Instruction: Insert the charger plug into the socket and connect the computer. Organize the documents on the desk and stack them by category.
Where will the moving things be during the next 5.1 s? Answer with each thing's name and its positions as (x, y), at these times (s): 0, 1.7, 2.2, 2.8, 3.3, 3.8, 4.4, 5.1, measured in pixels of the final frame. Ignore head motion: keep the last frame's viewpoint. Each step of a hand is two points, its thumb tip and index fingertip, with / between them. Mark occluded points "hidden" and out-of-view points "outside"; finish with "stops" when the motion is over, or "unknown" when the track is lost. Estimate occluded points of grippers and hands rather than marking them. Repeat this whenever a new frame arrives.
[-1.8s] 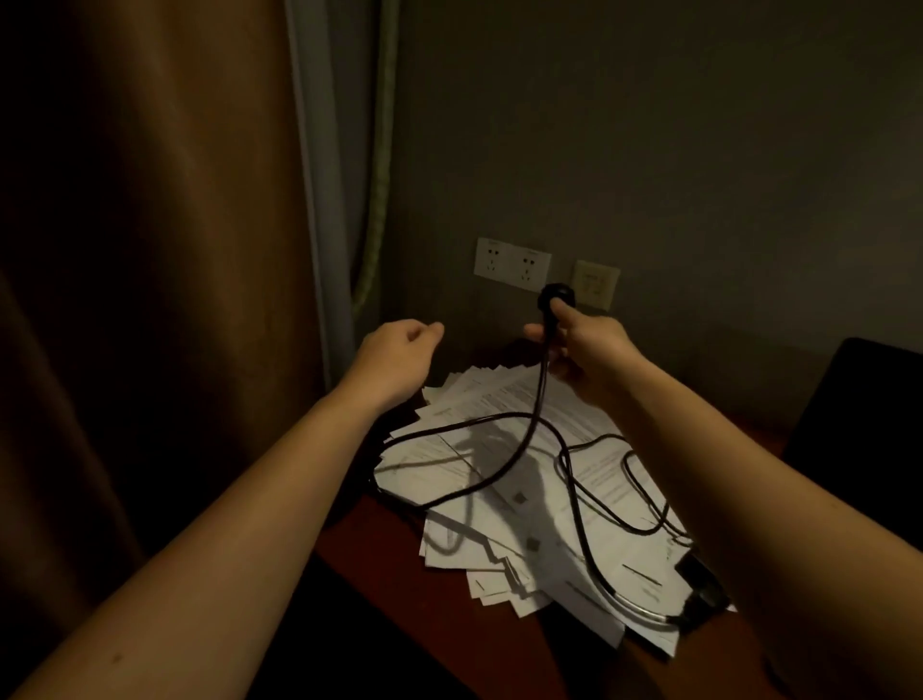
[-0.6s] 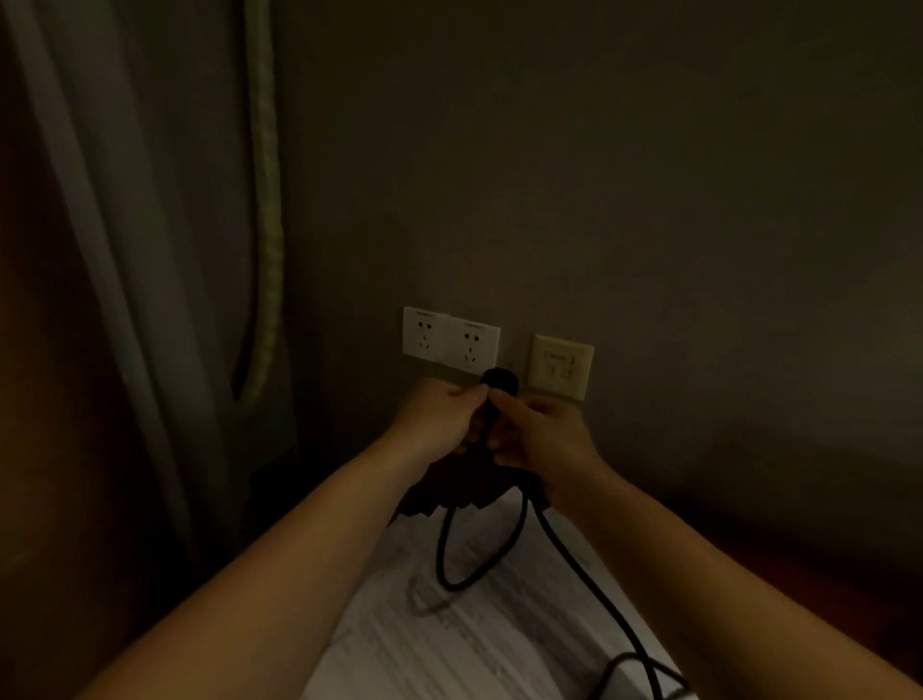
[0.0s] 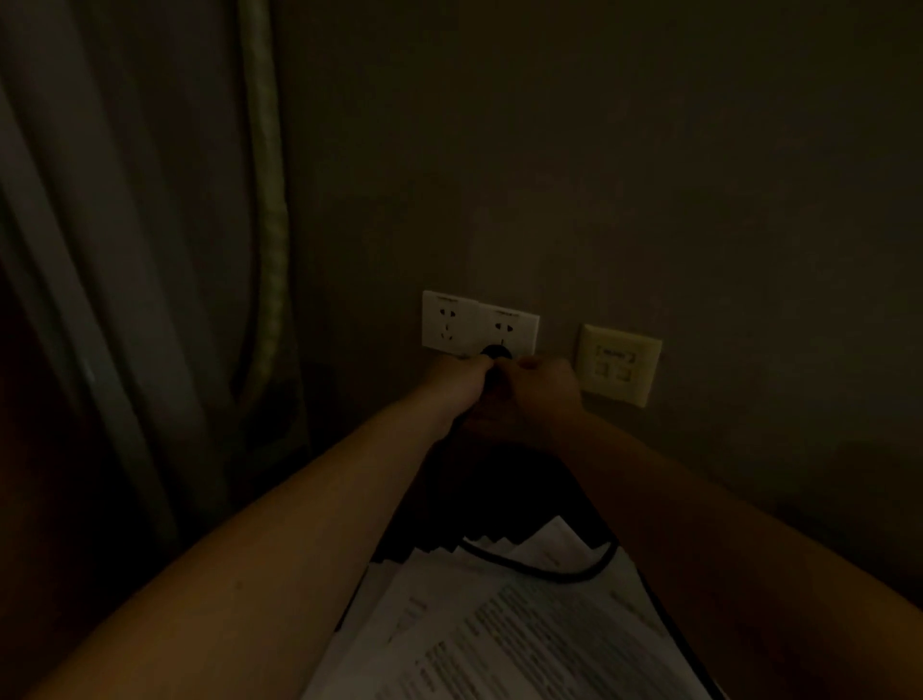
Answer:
thick bundle of printed documents: (498, 635) (498, 635) (498, 635) (498, 635) (498, 635) (498, 635) (498, 635) outside
left hand: (492, 361)/(492, 374) (476, 346)/(483, 367) (557, 596)/(556, 543) outside outside outside outside outside
right hand: (495, 358)/(507, 391) (526, 352)/(523, 370) (698, 612)/(684, 648) unknown

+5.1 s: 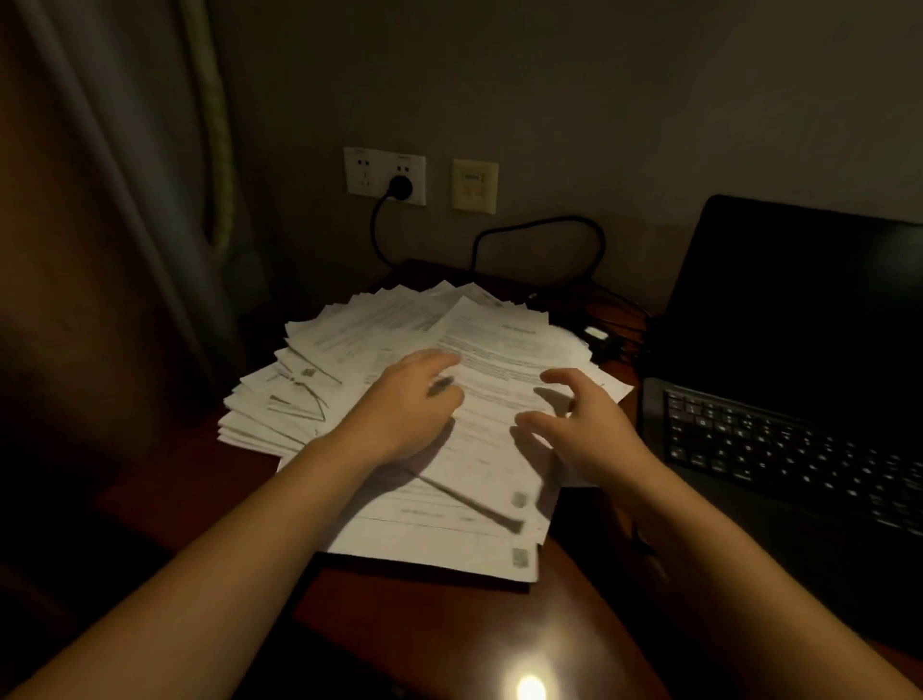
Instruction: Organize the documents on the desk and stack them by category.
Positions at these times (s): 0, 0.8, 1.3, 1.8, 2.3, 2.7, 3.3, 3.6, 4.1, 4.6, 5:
thick bundle of printed documents: (469, 419) (436, 428) (434, 422) (448, 427) (444, 438) (439, 446) (442, 448) (441, 438) (445, 422) (438, 394) (424, 389)
left hand: (458, 383)/(463, 348) (453, 464)/(456, 423) (480, 486)/(474, 413) (434, 447)/(451, 377) (447, 461)/(461, 403) (465, 493)/(470, 407) (427, 444)/(437, 385) (459, 465)/(448, 379) (443, 462)/(459, 389) (403, 410)/(373, 324) (405, 412)/(416, 362)
right hand: (519, 411)/(537, 372) (528, 445)/(573, 372) (509, 448)/(543, 375) (524, 445)/(552, 371) (526, 438)/(560, 368) (538, 417)/(567, 351) (507, 500)/(545, 401) (526, 475)/(562, 382) (533, 431)/(558, 360) (528, 436)/(549, 392) (479, 409)/(513, 367)

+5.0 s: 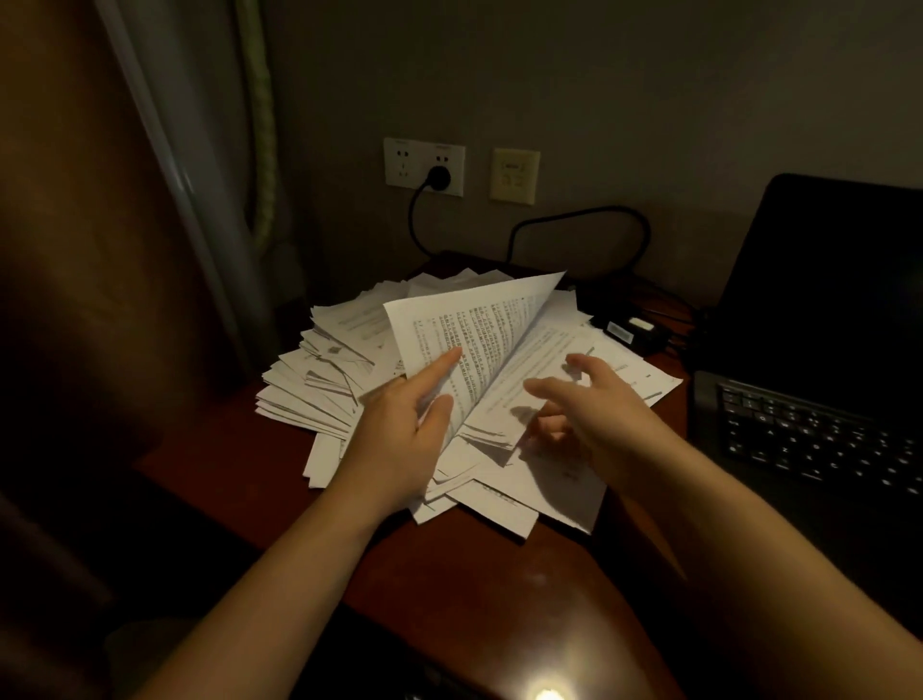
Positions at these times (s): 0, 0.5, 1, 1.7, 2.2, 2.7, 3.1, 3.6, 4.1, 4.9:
thick bundle of printed documents: (469, 361) (492, 388) (486, 393) (499, 412) (501, 396) (525, 416) (540, 413) (524, 415) stops
left hand: (446, 389)/(458, 337) (438, 386)/(478, 349) (438, 387)/(470, 342) (509, 433)/(514, 373) (451, 404)/(465, 341) (546, 476)/(551, 411) (499, 432)/(475, 335) (525, 459)/(538, 401) (550, 505)/(551, 416) (522, 448)/(546, 400)
right hand: (522, 389)/(556, 350) (619, 415)/(629, 322) (605, 421)/(646, 318) (555, 465)/(609, 381) (560, 459)/(600, 351) (594, 450)/(650, 363) (610, 459)/(664, 360) (607, 455)/(663, 367) (602, 462)/(658, 374) (612, 465)/(656, 375)

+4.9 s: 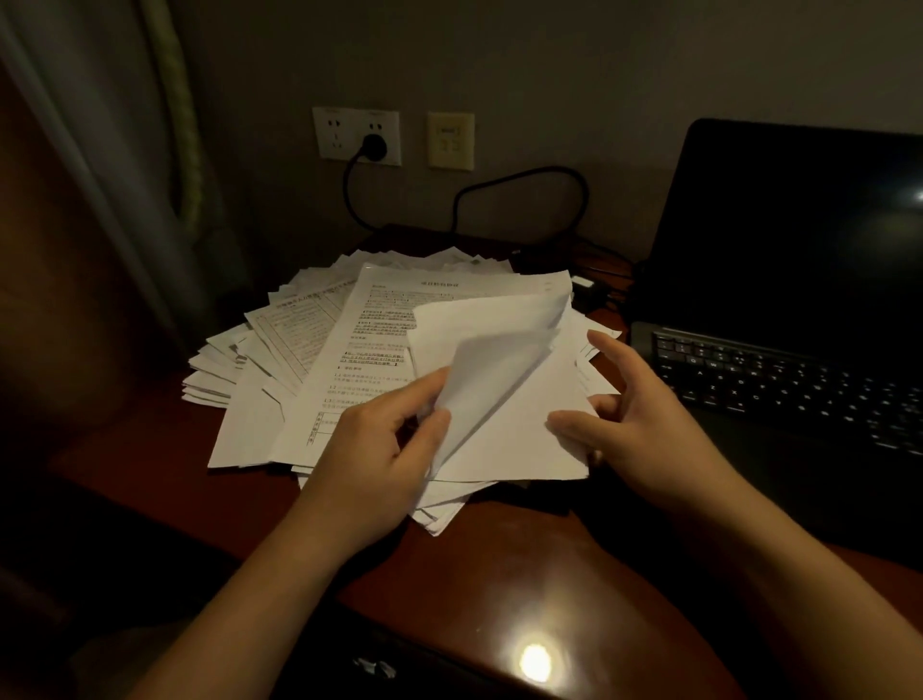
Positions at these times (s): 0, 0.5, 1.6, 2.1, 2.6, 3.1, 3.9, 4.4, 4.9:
thick bundle of printed documents: (447, 372) (463, 373) (527, 326) (529, 258) (545, 315) (780, 456) (838, 456) stops
bundle of loose printed sheets: hidden hidden hidden hidden (470, 401) (470, 401) (470, 401) (470, 401) (499, 380)
left hand: (453, 404)/(470, 353) (466, 440)/(458, 329) (432, 297)/(422, 247) (425, 222)/(425, 178) (436, 319)/(459, 307) (710, 412)/(765, 366) (699, 433)/(677, 388) (469, 402)/(449, 350) (380, 316)/(339, 294)
right hand: (546, 415)/(586, 324) (597, 345)/(616, 327) (602, 345)/(625, 296) (612, 249)/(641, 209) (624, 326)/(623, 293) (894, 450)/outside (797, 431)/(788, 427) (534, 389)/(560, 338) (574, 375)/(631, 295)

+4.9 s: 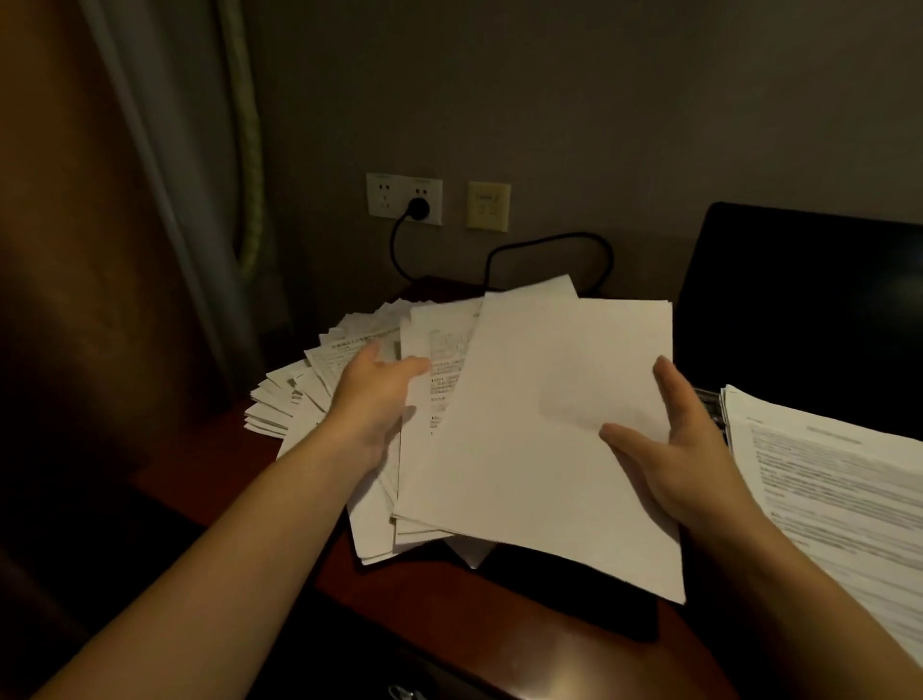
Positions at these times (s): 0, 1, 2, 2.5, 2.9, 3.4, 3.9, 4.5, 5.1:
bundle of loose printed sheets: (534, 426) (543, 385) (541, 460) (537, 450) (553, 377) (623, 288) (588, 323) (748, 478) (918, 557)
left hand: (428, 362)/(389, 340) (455, 317)/(470, 325) (440, 390)/(427, 338) (469, 417)/(471, 384) (472, 338)/(460, 304) (504, 320)/(489, 274) (492, 340)/(492, 331) (634, 429)/(663, 375) (802, 493)/(795, 470)
right hand: (603, 426)/(655, 355) (670, 383)/(621, 386) (610, 429)/(605, 409) (612, 424)/(620, 402) (612, 407)/(621, 377) (662, 371)/(697, 339) (621, 392)/(647, 352) (837, 479)/(823, 451) outside

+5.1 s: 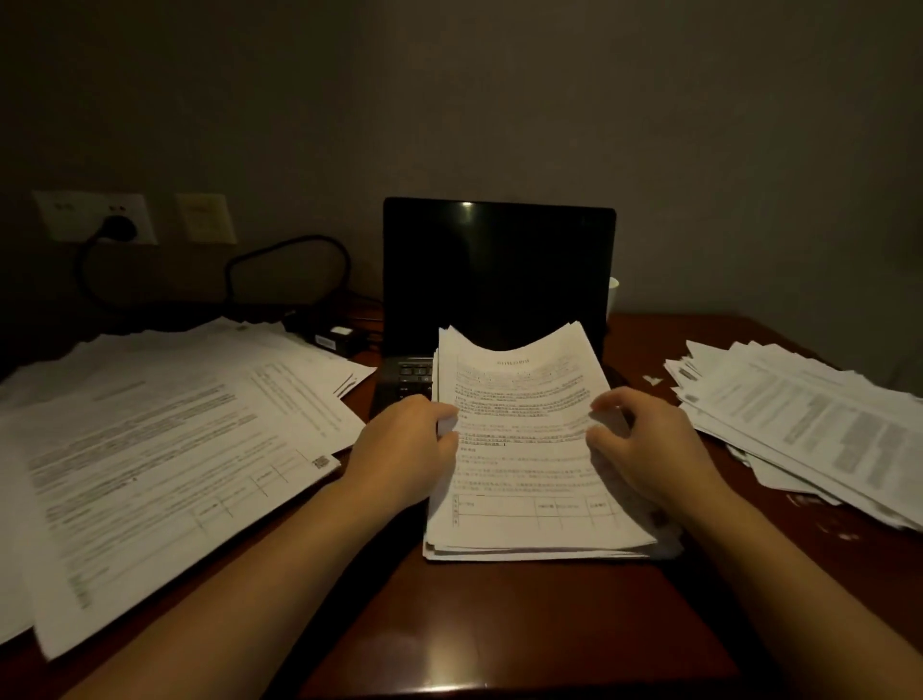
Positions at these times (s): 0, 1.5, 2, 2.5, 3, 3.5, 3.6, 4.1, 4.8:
bundle of loose printed sheets: (526, 440) (485, 420) stops
thin printed document: (151, 469) (110, 470) (82, 470) (74, 472) (70, 473) (45, 473) (39, 472) (92, 467) (111, 452)
left hand: (457, 419)/(459, 403) (169, 495)/(182, 441) (186, 523)/(189, 436) (138, 493)/(144, 427) (157, 507)/(167, 441) (153, 511)/(158, 432) (143, 492)/(133, 414) (121, 486)/(139, 428) (92, 452)/(111, 389)
right hand: (587, 428)/(589, 399) (254, 464)/(272, 419) (222, 512)/(235, 430) (241, 490)/(258, 409) (224, 489)/(252, 413) (241, 441)/(238, 388) (268, 423)/(269, 371) (276, 426)/(302, 356) (327, 361)/(335, 323)

